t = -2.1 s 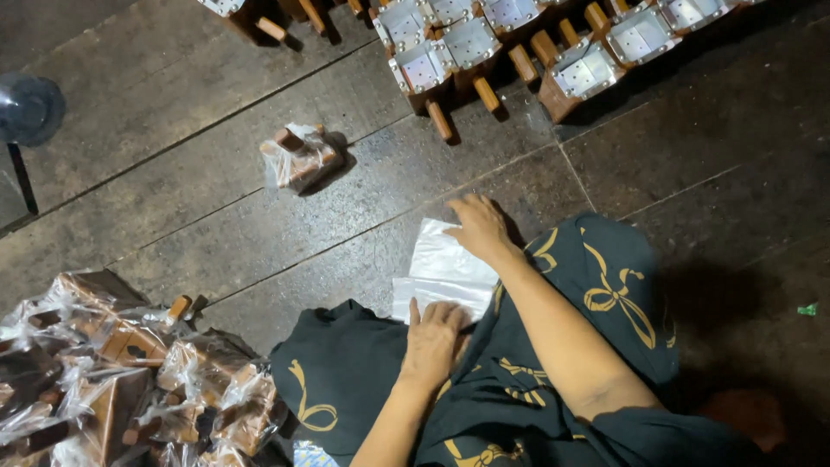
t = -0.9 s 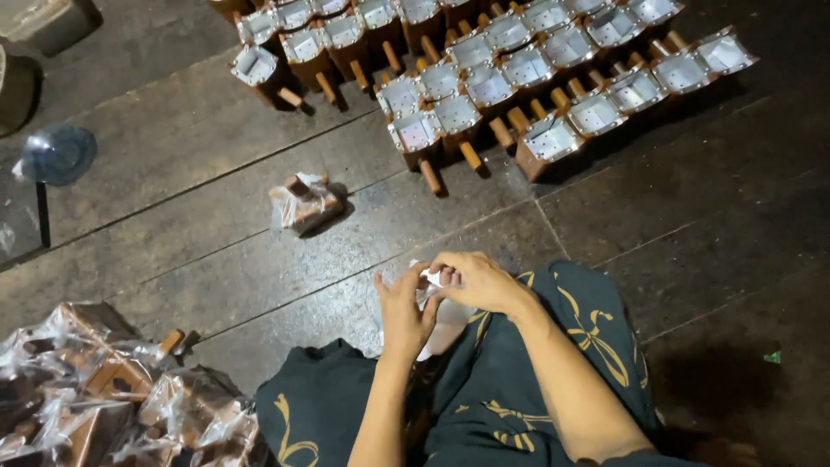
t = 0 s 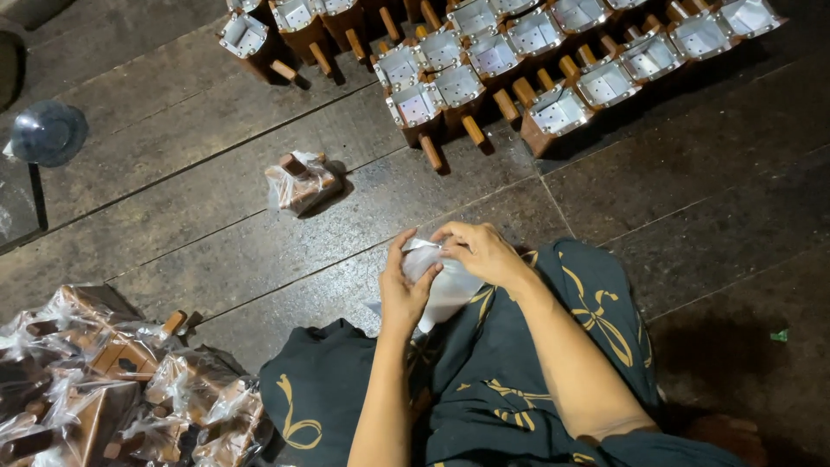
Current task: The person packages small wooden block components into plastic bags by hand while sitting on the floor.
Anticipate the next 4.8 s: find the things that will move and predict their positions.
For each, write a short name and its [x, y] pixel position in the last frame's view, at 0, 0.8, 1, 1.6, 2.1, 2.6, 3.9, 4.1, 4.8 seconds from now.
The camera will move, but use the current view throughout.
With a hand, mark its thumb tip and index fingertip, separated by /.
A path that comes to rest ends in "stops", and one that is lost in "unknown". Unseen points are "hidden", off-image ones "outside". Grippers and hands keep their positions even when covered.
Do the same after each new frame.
translucent plastic bag: [441, 278] [449, 273] [453, 267] [462, 261] [487, 233] [495, 255] [405, 245] [429, 270] [405, 255]
stack of flat plastic bags: [436, 288] [430, 267] [426, 261] [419, 260] [418, 246] [412, 224] stops
left hand: [442, 266]/[415, 228] [456, 276]/[442, 264] [444, 282]/[433, 279] [457, 277]/[445, 263] [464, 289]/[434, 242] [430, 301]/[433, 305] [429, 261]/[397, 259] [423, 278]/[405, 281] [349, 270]/[347, 276]
right hand: [444, 253]/[435, 243] [454, 233]/[449, 233] [463, 225]/[460, 223] [473, 217]/[465, 219] [516, 209]/[510, 194] [571, 179]/[573, 166] [418, 266]/[417, 257] [414, 276]/[416, 280] [432, 237]/[443, 223]

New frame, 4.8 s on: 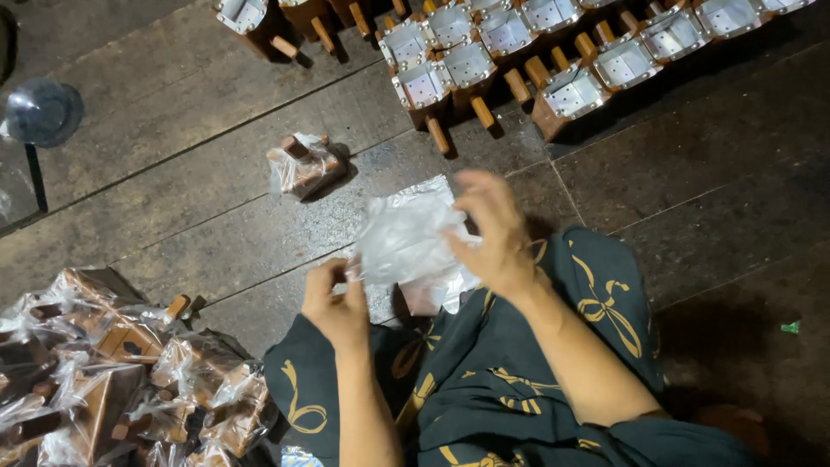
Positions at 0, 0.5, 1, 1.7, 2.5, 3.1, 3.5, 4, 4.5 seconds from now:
translucent plastic bag: [409, 243] [420, 250] [427, 250] [437, 278] [411, 255] [415, 286] [396, 286] [411, 296] [416, 294]
wooden block with metal top and peg handle: [568, 101] [568, 101] [568, 96] [505, 213] [530, 196] [478, 287] [432, 306] [425, 306] [429, 298]
left hand: [352, 258]/[350, 263] [365, 263]/[363, 255] [387, 276]/[381, 283] [380, 287]/[384, 288] [380, 298]/[367, 265] [402, 324]/[403, 274] [400, 327]/[401, 275] [419, 325]/[385, 292] [410, 319]/[398, 299]
right hand: [437, 225]/[448, 210] [475, 205]/[452, 188] [576, 124]/[570, 119] [486, 203]/[485, 213] [564, 209]/[570, 203] [504, 287]/[519, 293] [487, 292]/[482, 281] [466, 301]/[471, 294] [451, 281]/[449, 278]

